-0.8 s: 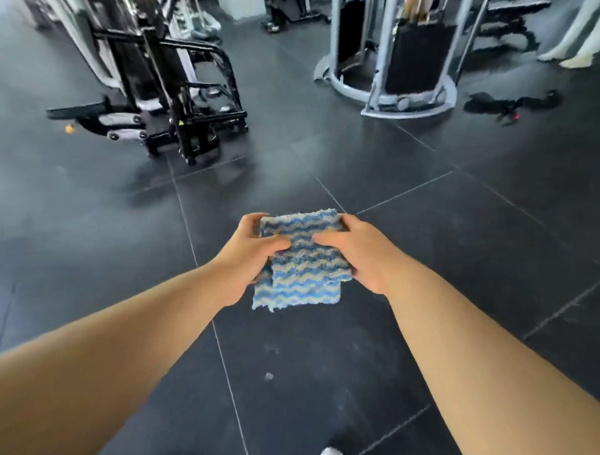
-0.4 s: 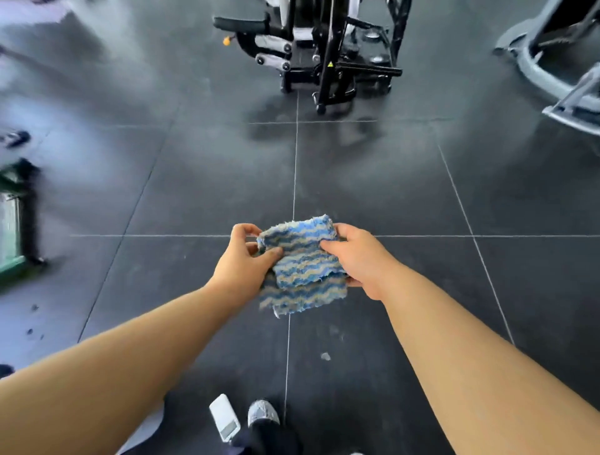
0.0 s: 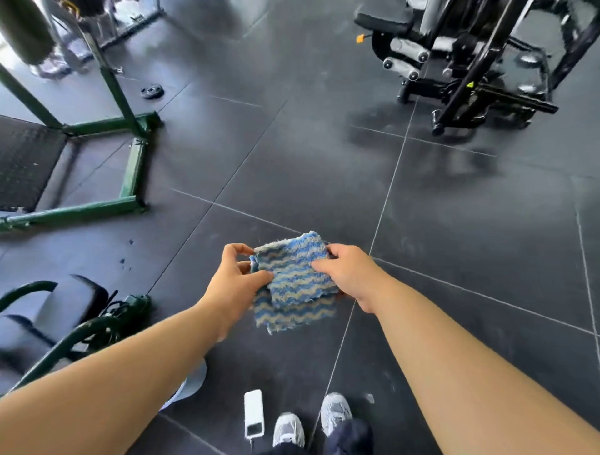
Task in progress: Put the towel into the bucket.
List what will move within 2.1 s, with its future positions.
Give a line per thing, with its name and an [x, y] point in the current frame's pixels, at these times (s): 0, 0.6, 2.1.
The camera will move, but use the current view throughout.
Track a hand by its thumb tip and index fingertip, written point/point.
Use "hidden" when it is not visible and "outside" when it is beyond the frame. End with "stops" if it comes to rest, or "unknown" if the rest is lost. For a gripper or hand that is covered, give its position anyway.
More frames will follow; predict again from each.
blue and white wavy-striped towel: [292, 281] [242, 229] [109, 358]
left hand: [271, 273]/[256, 255] [221, 226]/[203, 214] [92, 372]/[86, 365]
right hand: [312, 263]/[308, 258] [257, 209]/[249, 206] [122, 342]/[114, 341]

